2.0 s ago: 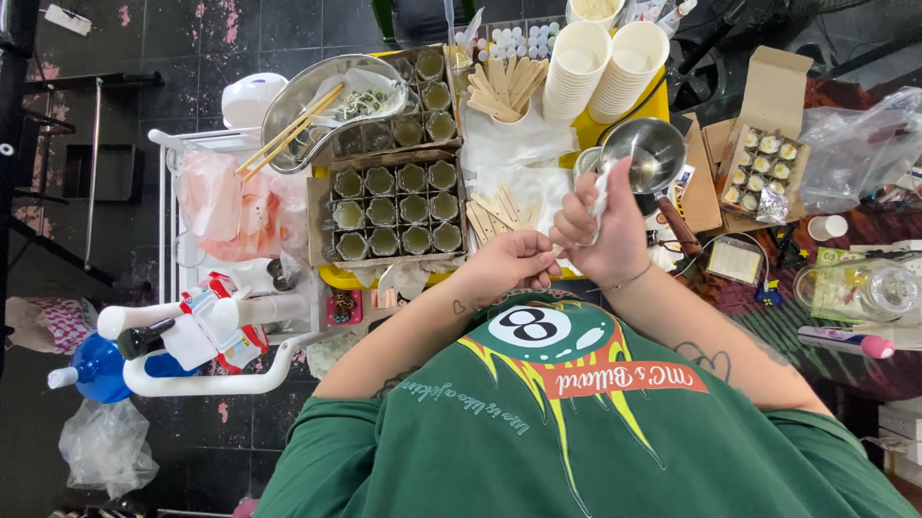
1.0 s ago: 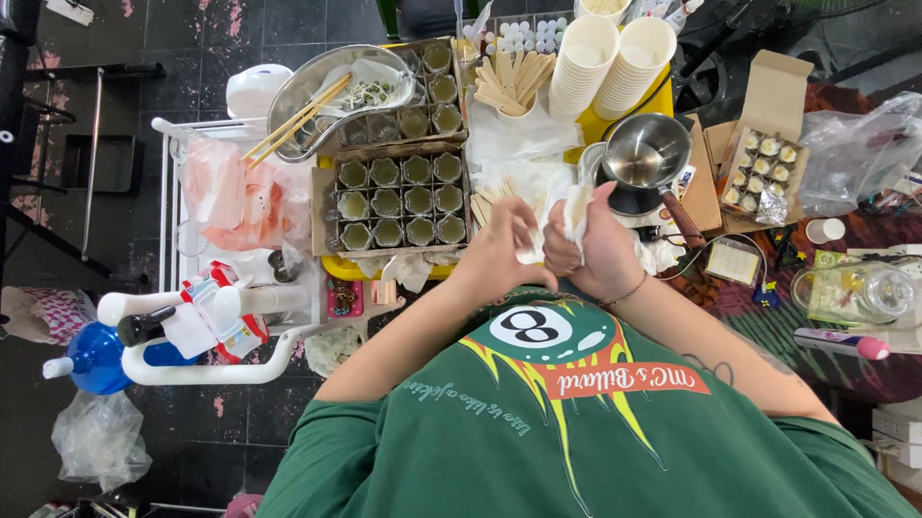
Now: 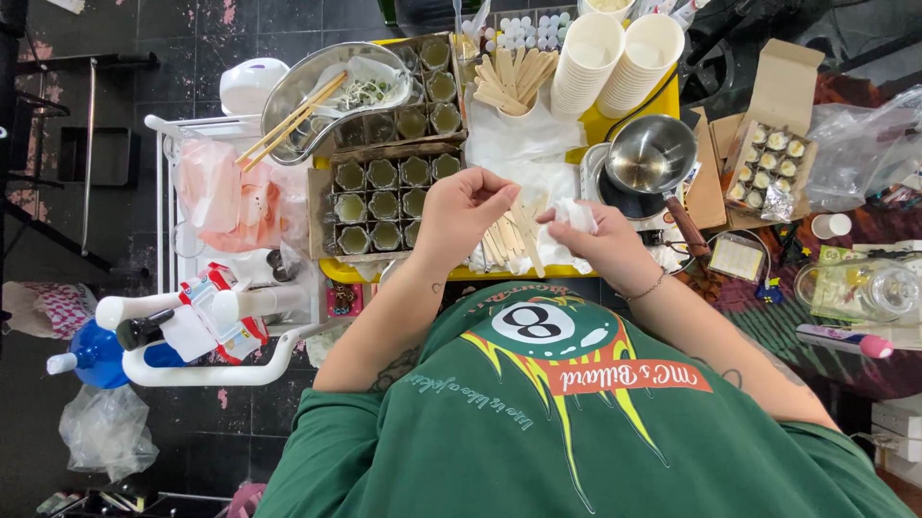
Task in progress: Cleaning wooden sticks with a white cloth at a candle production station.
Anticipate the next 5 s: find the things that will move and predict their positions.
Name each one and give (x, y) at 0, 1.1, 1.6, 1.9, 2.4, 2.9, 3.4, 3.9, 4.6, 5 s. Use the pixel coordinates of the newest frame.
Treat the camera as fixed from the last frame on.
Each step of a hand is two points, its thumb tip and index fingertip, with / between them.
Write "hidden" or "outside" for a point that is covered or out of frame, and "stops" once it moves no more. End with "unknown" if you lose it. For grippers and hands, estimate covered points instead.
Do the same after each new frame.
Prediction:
white cloth: (575, 216) (571, 223) (572, 223) (578, 222) (579, 221) (587, 218) (608, 229) (602, 241) (590, 251) (597, 252)
flat wooden stick: (527, 242) (541, 249) (542, 250) (542, 253) (544, 255) (549, 256) (553, 256) (558, 267) (545, 260) (540, 253)
left hand: (513, 193)/(511, 195) (532, 206)/(531, 206) (534, 208)/(534, 208) (534, 208)/(534, 208) (537, 209)/(536, 209) (538, 207)/(540, 205) (533, 219)/(539, 213) (549, 234)/(553, 227) (525, 209)/(528, 198) (519, 198)/(521, 193)
right hand: (553, 229)/(545, 224) (549, 232)/(545, 231) (547, 233)/(551, 236) (549, 234)/(552, 235) (548, 233)/(556, 234) (556, 233)/(556, 236) (574, 250)/(557, 244) (565, 262)/(560, 256) (563, 280)/(553, 271) (564, 279)/(563, 277)

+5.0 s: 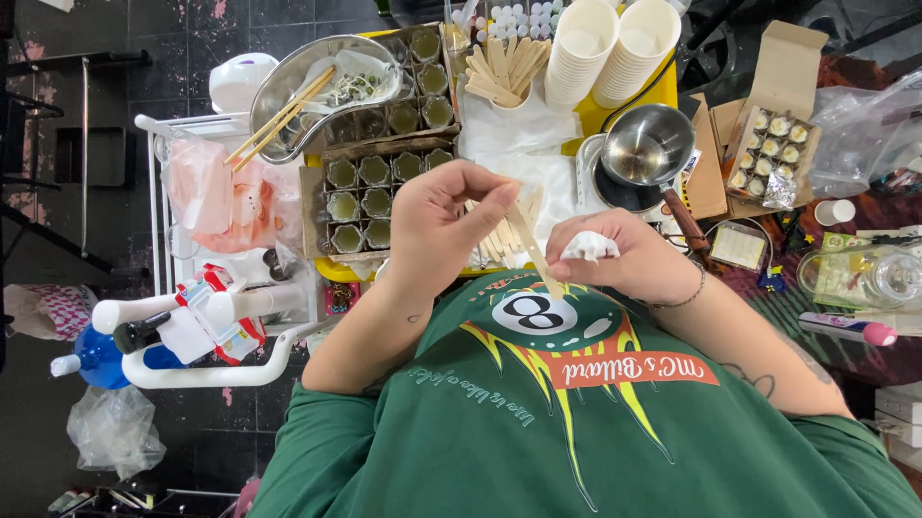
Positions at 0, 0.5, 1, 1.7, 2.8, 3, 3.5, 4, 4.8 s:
white cloth: (589, 248) (593, 215) (587, 225) (587, 228) (616, 202) (599, 208) (592, 228) (560, 248) (582, 247)
flat wooden stick: (532, 250) (490, 76) hidden hidden hidden hidden hidden hidden hidden
flat wooden stick: hidden hidden hidden hidden (576, 227) (576, 231) (591, 209) (552, 227) (488, 109)
left hand: (509, 196)/(511, 191) (472, 58)/(466, 59) (502, 64)/(506, 62) (494, 210)/(500, 200) (554, 248)/(561, 258) (562, 245)/(566, 258) (559, 255)/(548, 258) (541, 232)/(540, 221) (466, 94)/(459, 100)
right hand: (557, 276)/(555, 273) (574, 220)/(557, 231) (574, 221)/(544, 227) (572, 220)/(545, 229) (661, 133)/(625, 177) (634, 159)/(600, 201) (629, 186)/(586, 218) (576, 206)/(541, 246) (572, 224)/(566, 250)

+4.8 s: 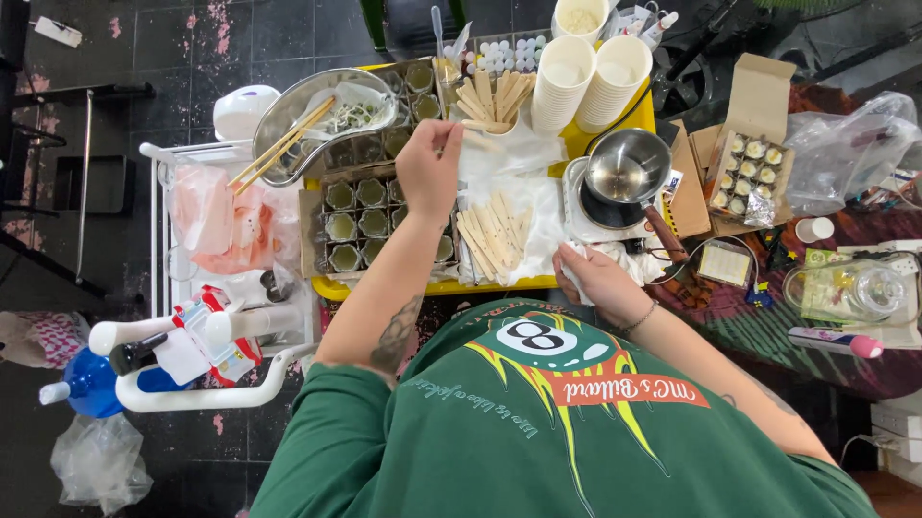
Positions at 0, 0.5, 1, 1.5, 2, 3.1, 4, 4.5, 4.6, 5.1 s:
white cloth: (573, 269) (572, 265) (568, 266) (564, 271) (579, 226) (573, 214) (583, 219) (585, 217) (582, 218) (575, 225)
flat wooden stick: (480, 140) (499, 100) hidden hidden hidden hidden hidden hidden hidden hidden
flat wooden stick: hidden hidden hidden hidden (518, 233) (559, 227) (561, 251) (554, 226) (548, 226) (540, 219)
left hand: (459, 126)/(452, 132) (496, 97)/(495, 97) (510, 218)/(521, 215) (509, 227)/(510, 227) (513, 228)/(513, 227) (540, 249)/(552, 268) (550, 269)/(558, 286) (539, 261)/(552, 272) (535, 259)/(543, 264) (528, 249)/(532, 259)
right hand: (563, 247)/(558, 273) (559, 253)/(555, 274) (554, 255)/(553, 274) (548, 258)/(547, 277) (572, 213)/(556, 207) (607, 182)/(570, 181) (619, 181)/(585, 196) (626, 185)/(592, 195) (629, 186)/(580, 191) (599, 205)/(553, 192)

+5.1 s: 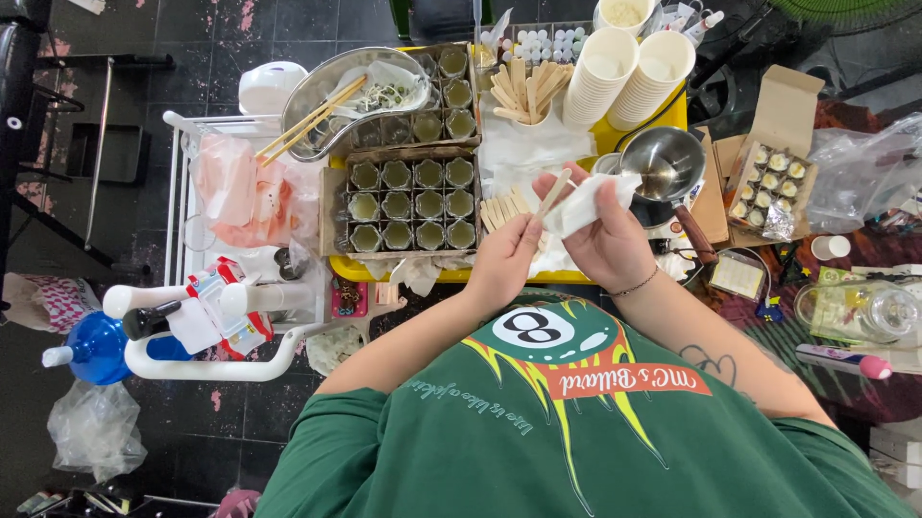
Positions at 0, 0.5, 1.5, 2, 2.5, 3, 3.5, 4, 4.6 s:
white cloth: (588, 203) (589, 212) (572, 198) (616, 192) (594, 199) (553, 229) (578, 236) (593, 217) (609, 179)
flat wooden stick: (553, 196) (571, 206) (517, 159) (565, 230) (557, 237) (536, 178) (514, 116) (555, 118) (555, 159)
left hand: (539, 225)/(541, 236) (551, 235)/(553, 229) (508, 198)/(512, 202) (550, 243)/(554, 267) (553, 253)/(547, 249) (540, 219)/(546, 204) (501, 93)/(500, 85) (520, 90)/(520, 85) (516, 160)/(515, 152)
right hand: (614, 183)/(568, 169) (626, 197)/(563, 163) (573, 194)/(562, 168) (638, 151)/(613, 174) (638, 156)/(585, 170) (582, 192)/(532, 219) (605, 205)/(552, 224) (570, 221)/(562, 210) (576, 168)/(573, 174)

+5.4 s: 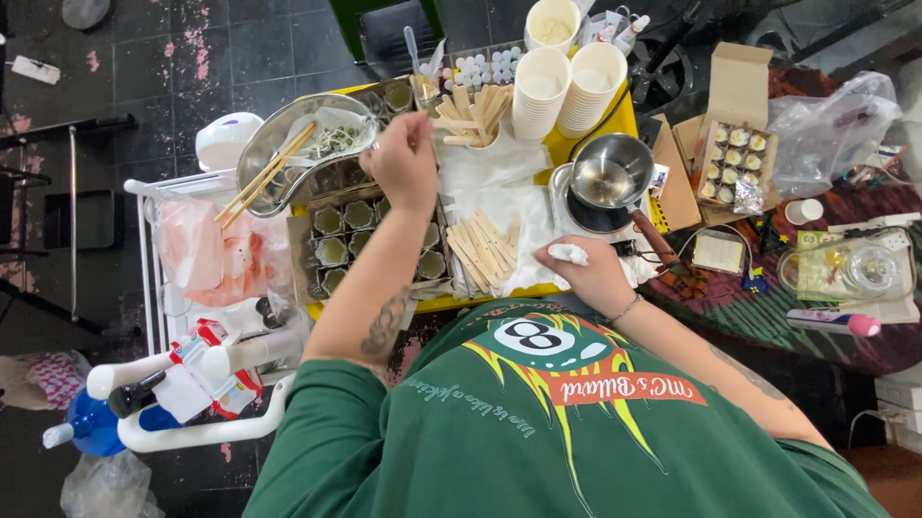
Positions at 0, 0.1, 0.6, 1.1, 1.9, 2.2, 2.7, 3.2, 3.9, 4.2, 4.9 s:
white cloth: (568, 255) (566, 261) (553, 272) (557, 267) (553, 263) (547, 245) (575, 250) (589, 266) (526, 278) (512, 274) (521, 251)
flat wooden stick: hidden hidden hidden hidden hidden (501, 254) (545, 273) (556, 296) (514, 275) (500, 266) (492, 255)
left hand: (427, 122)/(427, 121) (430, 106)/(429, 108) (467, 121)/(469, 104) (493, 263)/(503, 255) (507, 238)/(502, 231) (503, 243)/(503, 233) (537, 293)/(536, 299) (552, 314)/(550, 311) (509, 295)/(497, 264) (491, 259)/(490, 254) (464, 225)/(463, 226)
right hand: (539, 259)/(541, 256) (538, 271)/(550, 267) (557, 284)/(548, 265) (538, 272)/(551, 263) (540, 273)/(545, 255) (552, 229)/(529, 230) (592, 202)/(575, 238) (621, 208)/(580, 249) (554, 236)/(508, 275) (535, 232)/(495, 276) (512, 255)/(499, 257)

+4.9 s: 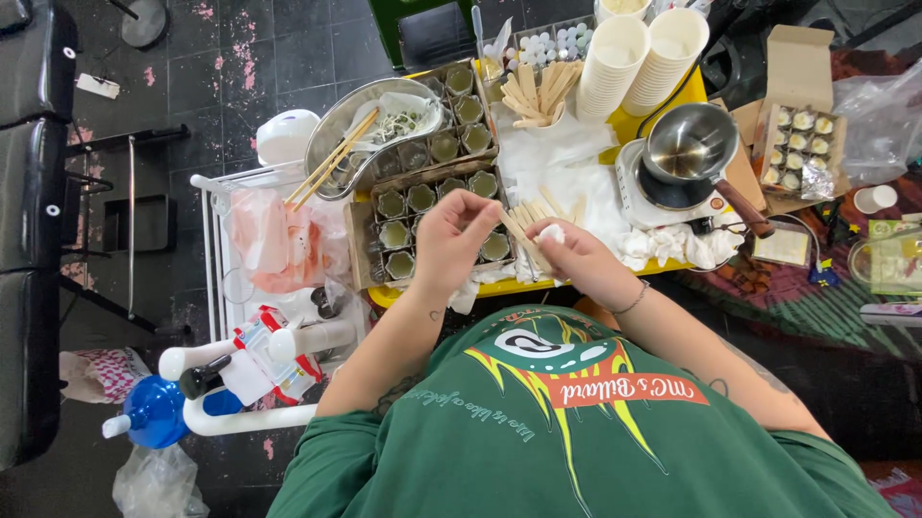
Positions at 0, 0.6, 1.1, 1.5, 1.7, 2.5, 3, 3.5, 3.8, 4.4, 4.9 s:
white cloth: (550, 235) (565, 225) (566, 228) (597, 227) (598, 228) (596, 231) (597, 229) (598, 230) (601, 231) (617, 201) (588, 191)
flat wooden stick: (521, 239) (522, 218) (496, 151) (520, 92) (519, 94) (513, 101) (511, 101) (511, 108) (502, 93) (537, 151) (546, 187)
left hand: (494, 208)/(493, 209) (499, 186)/(498, 190) (478, 129)/(474, 133) (518, 81)/(512, 82) (509, 88)/(502, 79) (503, 103)/(488, 90) (486, 93)/(486, 89) (481, 103)/(491, 101) (485, 83)/(488, 65) (511, 116)/(510, 52) (543, 189)/(553, 116)
right hand: (542, 239)/(528, 241) (541, 241)/(538, 236) (543, 245)/(543, 243) (570, 237)/(568, 238) (573, 239)/(570, 241) (571, 239)/(566, 243) (575, 238)/(569, 241) (575, 240)/(569, 243) (578, 239)/(571, 242) (589, 206)/(579, 212) (554, 202)/(553, 207)

